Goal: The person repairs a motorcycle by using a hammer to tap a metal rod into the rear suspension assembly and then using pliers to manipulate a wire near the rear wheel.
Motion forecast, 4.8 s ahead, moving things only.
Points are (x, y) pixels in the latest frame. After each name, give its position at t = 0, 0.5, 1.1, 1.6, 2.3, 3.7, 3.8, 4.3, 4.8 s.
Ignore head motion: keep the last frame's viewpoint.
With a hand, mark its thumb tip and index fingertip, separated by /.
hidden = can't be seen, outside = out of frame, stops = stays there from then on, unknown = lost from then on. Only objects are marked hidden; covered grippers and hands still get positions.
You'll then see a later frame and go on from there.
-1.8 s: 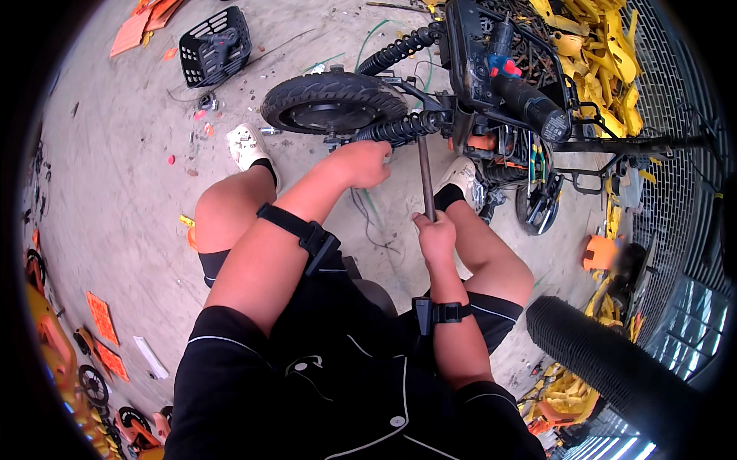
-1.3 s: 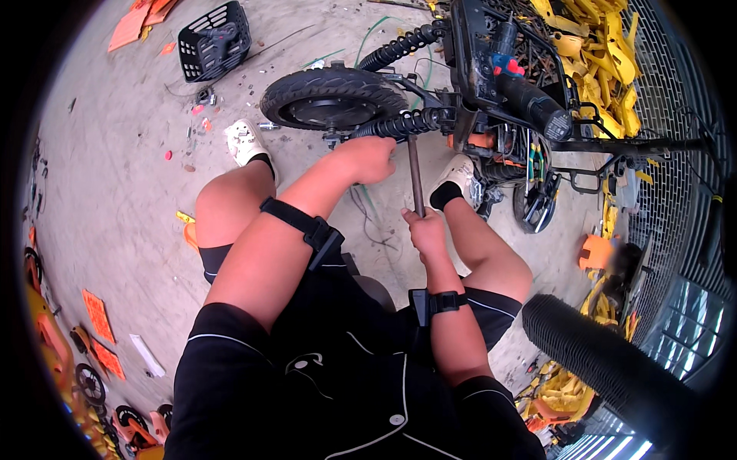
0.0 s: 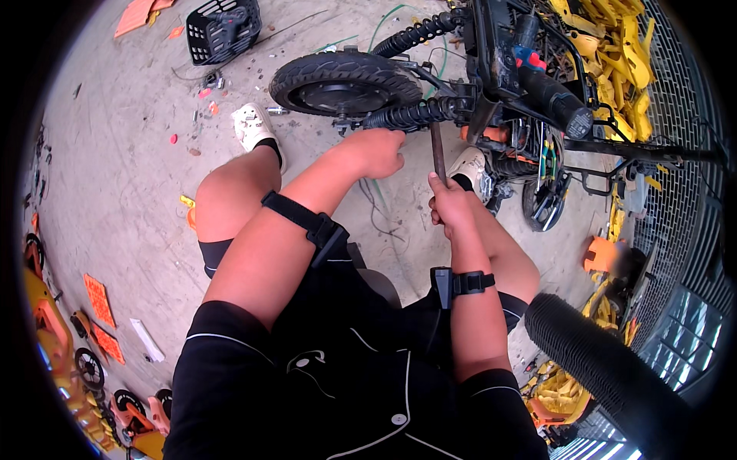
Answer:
metal-handled hammer: (439, 158) (423, 153) (441, 144) (435, 159) (449, 156) (441, 157) (443, 156) (447, 157) (429, 165)
left hand: (397, 159)/(396, 146) (401, 165)/(399, 152) (396, 166)/(394, 152) (399, 176)/(398, 164) (390, 170)/(388, 160) (390, 173)/(388, 161) (390, 174)/(389, 162) (395, 178)/(393, 166) (397, 182)/(394, 168)
right hand: (429, 179)/(429, 189) (419, 169)/(427, 175) (428, 157)/(430, 170) (427, 162)/(428, 172) (443, 165)/(449, 175) (438, 170)/(443, 182) (439, 169)/(443, 181) (441, 173)/(443, 187) (420, 181)/(426, 189)

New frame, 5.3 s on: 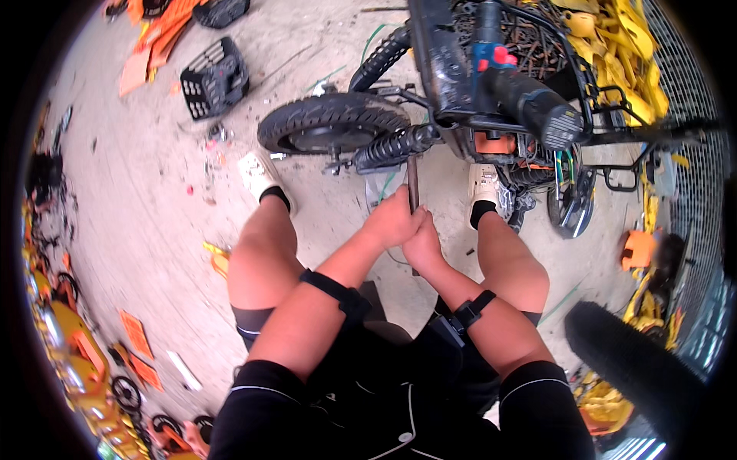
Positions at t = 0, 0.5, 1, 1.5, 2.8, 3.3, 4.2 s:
metal-handled hammer: (413, 193) (408, 192) (404, 187) (399, 179) (426, 189) (417, 197) (396, 234)
left hand: (424, 207)/(405, 194) (418, 181)/(413, 184) (415, 175)/(405, 178) (407, 175)/(398, 180) (445, 179)/(429, 174) (433, 196)/(405, 185) (407, 212)/(383, 217)
right hand: (405, 216)/(414, 211) (397, 215)/(399, 206) (398, 219)/(406, 210) (392, 210)/(407, 203) (417, 189)/(414, 183) (412, 203)/(399, 219) (385, 253)/(377, 241)

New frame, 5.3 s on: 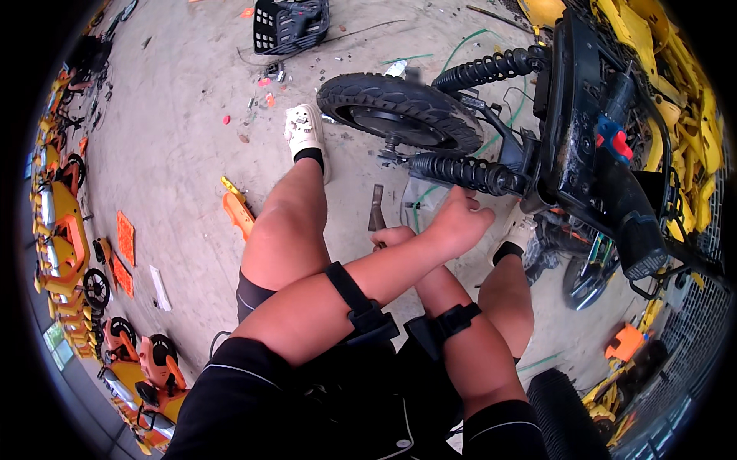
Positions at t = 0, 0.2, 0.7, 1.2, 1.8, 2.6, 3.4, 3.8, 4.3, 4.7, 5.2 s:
metal-handled hammer: (381, 242) (387, 233) (391, 233) (413, 234) (410, 243) (411, 253) (407, 248) (391, 241) (387, 226) (350, 233) (346, 233)
left hand: (487, 211)/(469, 193) (485, 213)/(465, 192) (487, 220)/(475, 202) (484, 267)/(484, 253) (477, 271)/(477, 256) (471, 273)/(473, 259) (482, 287)/(480, 273) (473, 295)/(475, 282) (467, 287)/(474, 271) (430, 277)/(431, 258) (411, 249)/(418, 230)
right hand: (375, 238)/(389, 247) (375, 225)/(381, 235) (378, 222)/(383, 232) (407, 254)/(415, 253) (415, 264)/(419, 262) (416, 268)/(417, 268) (414, 266)/(411, 269) (395, 262)/(392, 259) (387, 230)/(402, 234) (388, 245)/(400, 228) (406, 220)/(423, 207)

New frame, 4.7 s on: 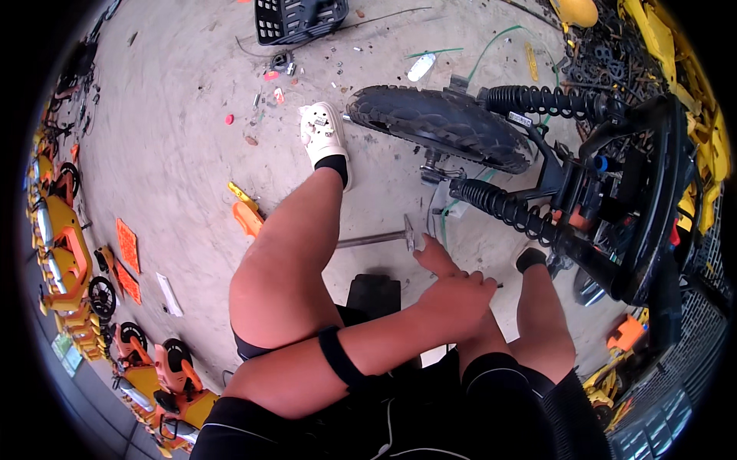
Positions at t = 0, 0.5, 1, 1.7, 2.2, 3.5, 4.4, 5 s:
small dark metal fitting: hidden hidden hidden (410, 200) (480, 298) (523, 242) (517, 242) (514, 238)
left hand: (478, 311)/(479, 290) (464, 287)/(469, 265) (470, 265)/(474, 247) (498, 257)/(498, 240) (499, 225)/(491, 216) (485, 236)/(480, 220) (509, 256)/(537, 209) (507, 235)/(509, 217)
right hand: (415, 251)/(425, 232) (432, 224)/(449, 210) (425, 208)/(432, 206) (411, 205)/(415, 198) (479, 319)/(472, 311) (546, 292)/(551, 280) (540, 249)/(533, 237) (538, 254)/(513, 244)

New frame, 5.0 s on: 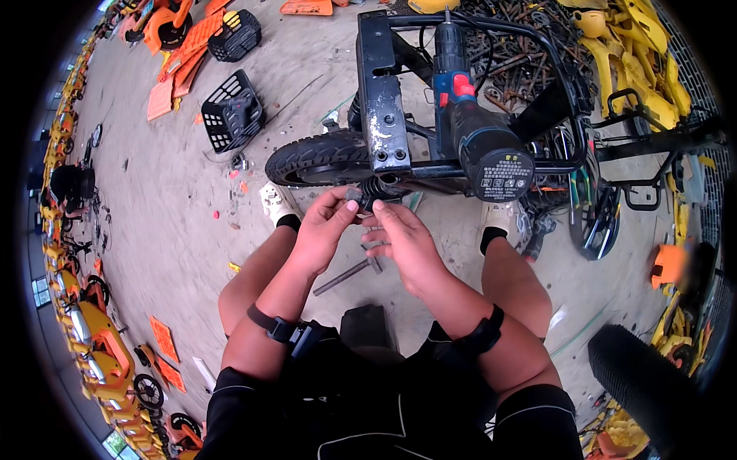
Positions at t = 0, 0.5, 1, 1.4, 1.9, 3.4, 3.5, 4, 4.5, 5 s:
small dark metal fitting: (363, 205) (360, 215) (371, 219) (368, 215) (354, 207) (384, 250) (388, 248) (412, 254) (407, 256) (404, 253)
left hand: (354, 204)/(359, 193) (342, 207)/(358, 199) (361, 219)/(372, 210) (367, 216)/(371, 205) (343, 185)/(361, 194) (354, 231)/(341, 243) (337, 227)/(329, 229) (352, 321)/(345, 311) (338, 311)/(331, 304) (348, 285)/(348, 274)
right hand: (380, 205)/(370, 210) (374, 216)/(362, 224) (383, 221)/(370, 225) (385, 219)/(369, 222) (363, 206)/(353, 217) (381, 258)/(396, 252) (384, 256)/(400, 250) (407, 253)/(421, 254) (403, 257)/(415, 254) (404, 250)/(419, 245)

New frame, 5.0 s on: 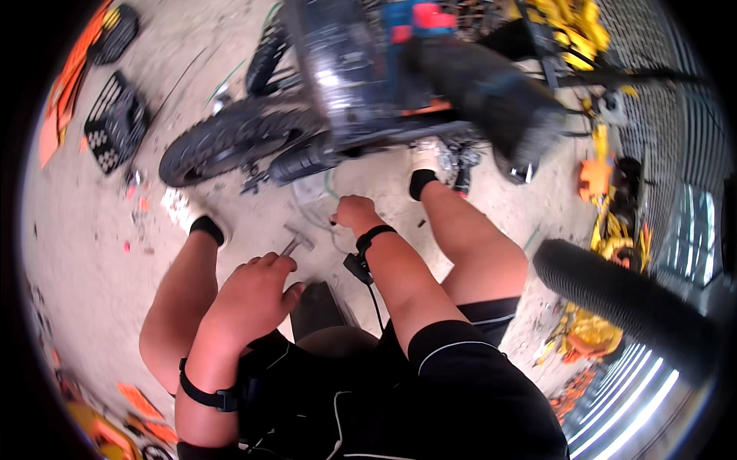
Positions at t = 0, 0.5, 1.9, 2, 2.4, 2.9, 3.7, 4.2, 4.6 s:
green and yellow handled pliers: (514, 120) (514, 120) (491, 103) (488, 103) (523, 82) (584, 116) (294, 231) (286, 177) (270, 204)
left hand: (302, 288)/(295, 274) (356, 253)/(353, 237) (323, 216)/(329, 202) (329, 209)/(332, 196) (338, 211)/(337, 193) (325, 213)/(325, 193) (310, 245)/(309, 233) (274, 251)/(272, 226) (281, 230)/(270, 206)
right hand: (333, 218)/(346, 208) (504, 136)/(502, 132) (488, 120)/(489, 123) (492, 119)/(493, 124) (515, 81)/(510, 82) (598, 111)/(594, 96) (333, 284)/(303, 284) (311, 242)/(272, 225) (311, 248)/(309, 242)

